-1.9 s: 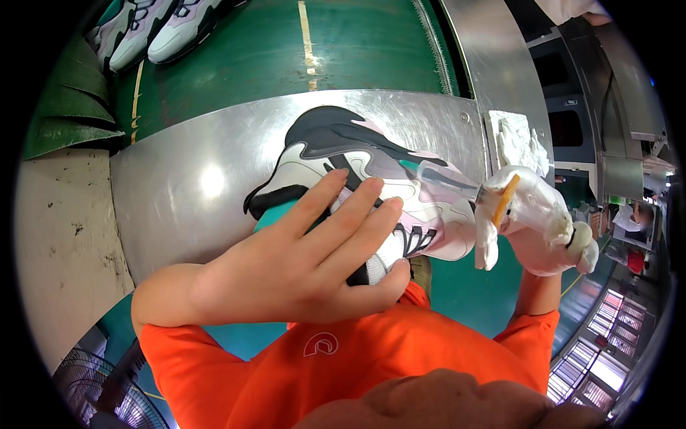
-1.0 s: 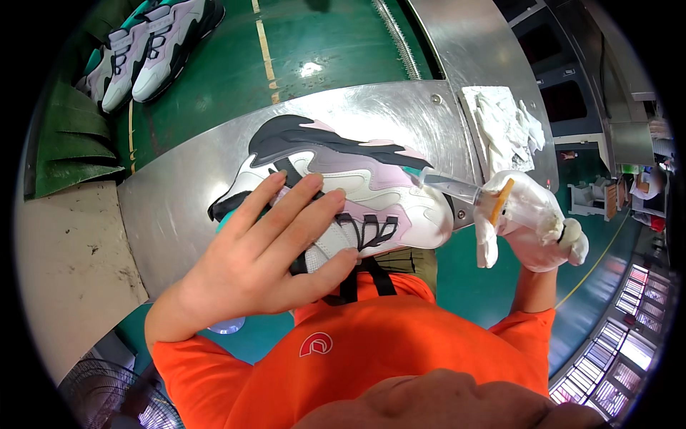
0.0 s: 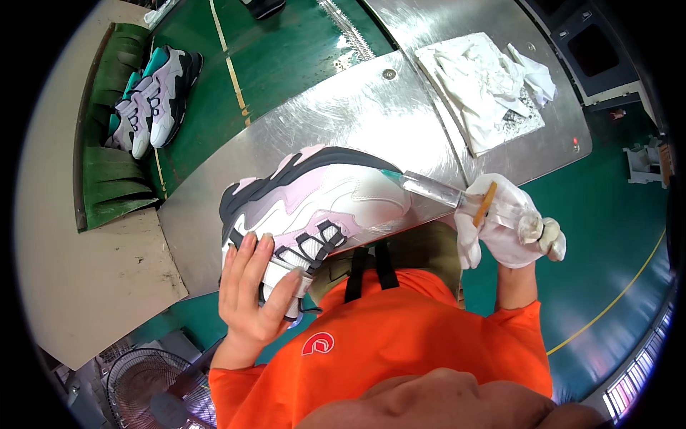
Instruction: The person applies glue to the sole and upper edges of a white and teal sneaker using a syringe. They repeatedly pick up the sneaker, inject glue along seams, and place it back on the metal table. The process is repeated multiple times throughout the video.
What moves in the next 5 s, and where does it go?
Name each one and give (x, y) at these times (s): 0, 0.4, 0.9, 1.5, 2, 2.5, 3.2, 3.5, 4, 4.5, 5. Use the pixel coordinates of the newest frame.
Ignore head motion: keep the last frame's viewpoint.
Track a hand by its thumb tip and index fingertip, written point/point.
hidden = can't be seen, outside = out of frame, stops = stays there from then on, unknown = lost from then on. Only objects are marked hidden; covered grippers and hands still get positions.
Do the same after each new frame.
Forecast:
glue syringe with teal tip: (461, 199) (464, 214) (467, 224) (465, 230) (436, 216) (416, 217) (318, 194) (212, 184) (224, 156) (256, 23) (390, 156)
white, lilac and teal sneaker: (305, 212) (309, 214) (310, 211) (315, 203) (320, 174) (321, 157) (194, 195) (176, 189) (178, 187) (181, 202) (263, 185)
left hand: (296, 277)/(293, 271) (306, 278)/(299, 273) (307, 276)/(303, 271) (307, 268)/(309, 260) (272, 237)/(268, 183) (347, 121)/(357, 80) (178, 169)/(217, 101) (115, 159)/(137, 102) (122, 140)/(150, 89) (138, 148)/(160, 85) (172, 125)/(195, 96)
right hand: (540, 225)/(479, 197) (548, 268)/(473, 200) (544, 289)/(475, 214) (504, 302)/(463, 225) (449, 323)/(437, 231) (414, 294)/(411, 236) (398, 323)/(309, 214) (314, 298)/(215, 194) (326, 310)/(242, 145) (292, 172)/outside (478, 280)/(413, 134)

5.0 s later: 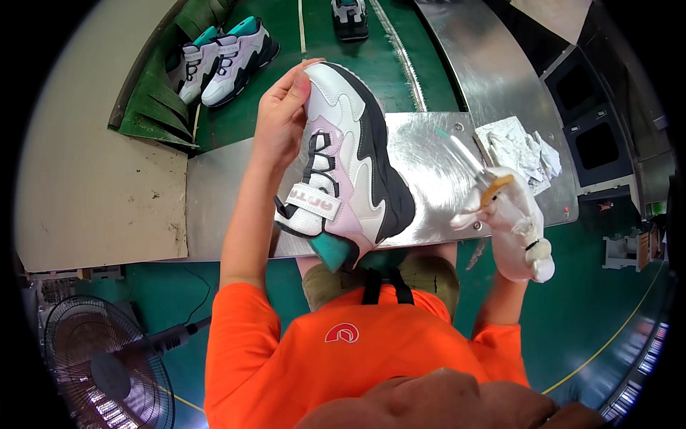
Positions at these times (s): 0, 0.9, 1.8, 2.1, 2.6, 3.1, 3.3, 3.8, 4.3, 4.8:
glue syringe with teal tip: (480, 175) (470, 75) (549, 99) (579, 141) (393, 139) (346, 142) (345, 143) (347, 140) (343, 143) (367, 123)
white, lilac and teal sneaker: (345, 166) (347, 165) (448, 188) (454, 206) (340, 216) (331, 212) (329, 212) (332, 211) (330, 212) (336, 208)
left hand: (303, 74)/(323, 64) (320, 70)/(337, 60) (478, 172)/(454, 71) (409, 256)/(436, 223) (317, 265)/(330, 259) (328, 262)/(325, 257) (329, 263)/(327, 259) (331, 259)/(329, 255) (330, 260)/(329, 256) (322, 261)/(328, 255)
right hand: (527, 253)/(486, 169) (528, 158)/(471, 68) (526, 111)/(552, 89) (579, 201)/(585, 140) (407, 203)/(383, 155) (366, 209)/(343, 168) (365, 209)/(342, 169) (367, 208)/(347, 168) (367, 210)/(344, 170) (393, 185)/(370, 154)

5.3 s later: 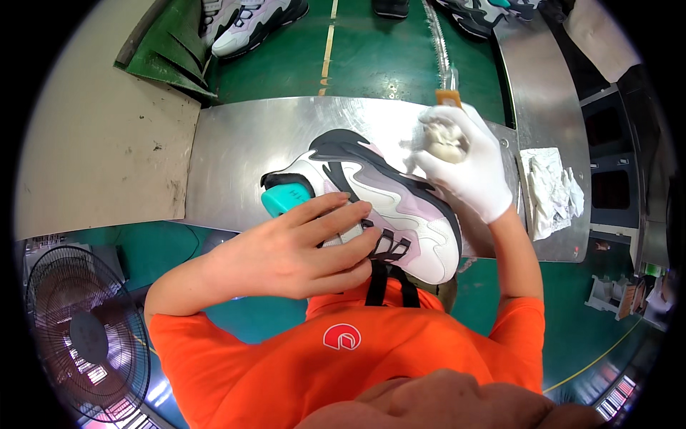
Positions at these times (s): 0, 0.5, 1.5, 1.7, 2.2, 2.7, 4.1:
glue syringe with teal tip: (448, 97) (389, 61) (535, 196) (530, 201) (528, 203) (544, 213) (512, 260)
white, lilac and teal sneaker: (370, 202) (369, 202) (330, 40) (274, 29) (266, 26) stops
white, lilac and teal sneaker: (391, 8) (391, 8) (391, 8) (391, 8) outside (385, 177) (373, 211)
left hand: (343, 261)/(355, 257) (348, 261)/(358, 259) (301, 51)/(295, 14) (266, 8)/outside outside (350, 214)/(365, 210) (352, 250)/(368, 251)
right hand: (421, 155)/(429, 121) (382, 132)/(388, 114) (503, 217)/(542, 189) (492, 225)/(533, 193) (484, 227)/(528, 198) (520, 252)/(542, 211) (560, 332)/(511, 253)

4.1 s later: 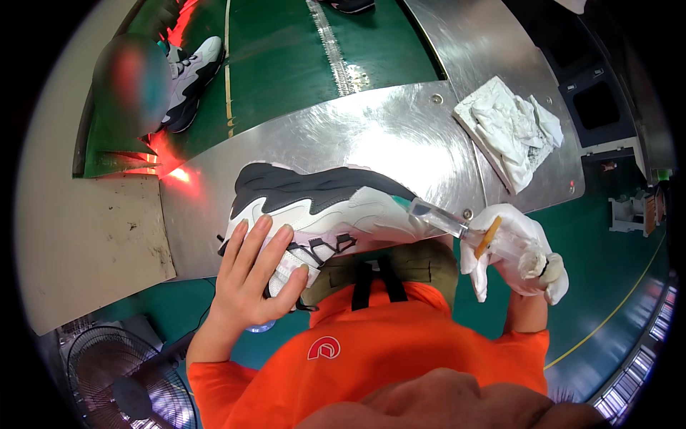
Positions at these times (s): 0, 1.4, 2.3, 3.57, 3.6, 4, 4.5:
glue syringe with teal tip: (463, 231) (478, 247) (435, 220) (360, 114) (347, 109) (338, 124) (355, 137)
white, lilac and teal sneaker: (322, 220) (331, 222) (352, 171) (260, 172) (257, 171) (269, 166) (269, 166)
left hand: (294, 268)/(299, 267) (308, 281)/(320, 277) (284, 227)/(297, 174) (206, 83)/(230, 53) (195, 85)/(220, 57) (184, 109)/(213, 99) (192, 109)/(223, 102)
right hand: (550, 305)/(468, 220) (522, 331)/(475, 243) (433, 312)/(432, 224) (503, 260)/(363, 91) (492, 250)/(352, 90) (394, 139)/(339, 113) (438, 177)/(355, 129)

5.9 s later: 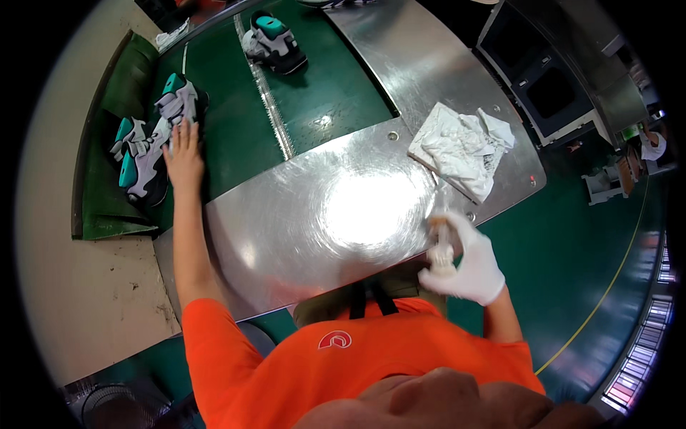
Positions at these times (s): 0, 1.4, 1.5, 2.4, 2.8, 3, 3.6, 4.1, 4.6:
glue syringe with teal tip: (441, 231) (442, 186) (438, 190) (453, 186) (469, 175) (450, 182) (360, 196) (357, 194) (362, 189)
white, lilac and teal sneaker: (180, 105) (182, 123) stops
white, lilac and teal sneaker: (273, 44) (273, 44) (277, 42) (304, 249) (286, 242) (285, 239) (277, 232) (279, 230) (281, 229)
left hand: (198, 142)/(195, 121) (329, 91)/(316, 96) (286, 32)/(257, 30) (304, 292)/(319, 289) (310, 281)/(322, 281) (313, 277)/(324, 279) (321, 280)/(323, 277) stops
right hand: (427, 273)/(437, 219) (410, 242)/(440, 185) (406, 246)/(437, 188) (454, 228)/(457, 169) (464, 236)/(460, 174) (459, 229)/(449, 175) (457, 232)/(361, 188) (456, 215)/(357, 187) (456, 186)/(369, 168)

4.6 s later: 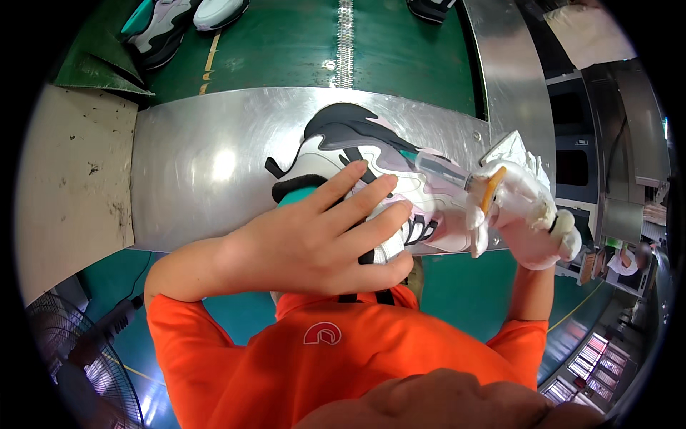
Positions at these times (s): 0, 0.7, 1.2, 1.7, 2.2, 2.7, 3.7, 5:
glue syringe with teal tip: (474, 184) (493, 196) (503, 219) (494, 233) (487, 250) (494, 259) (442, 243) (386, 60)
white, lilac and teal sneaker: (362, 177) (391, 185) (405, 195) (405, 208) (403, 209) (409, 208) (443, 173) (245, 106)
left hand: (374, 251)/(393, 253) (362, 244)/(393, 244) (355, 250)/(371, 237) (374, 266)/(383, 260) (354, 269)/(379, 262) (372, 267)/(385, 258) (491, 165)/(473, 137) (172, 24)/(199, 19)
right hand: (570, 246)/(480, 165) (575, 246)/(500, 178) (558, 277)/(503, 210) (537, 283)/(496, 228) (519, 304)/(492, 242) (526, 315)/(489, 248) (421, 317)/(442, 258) (460, 255)/(393, 43)

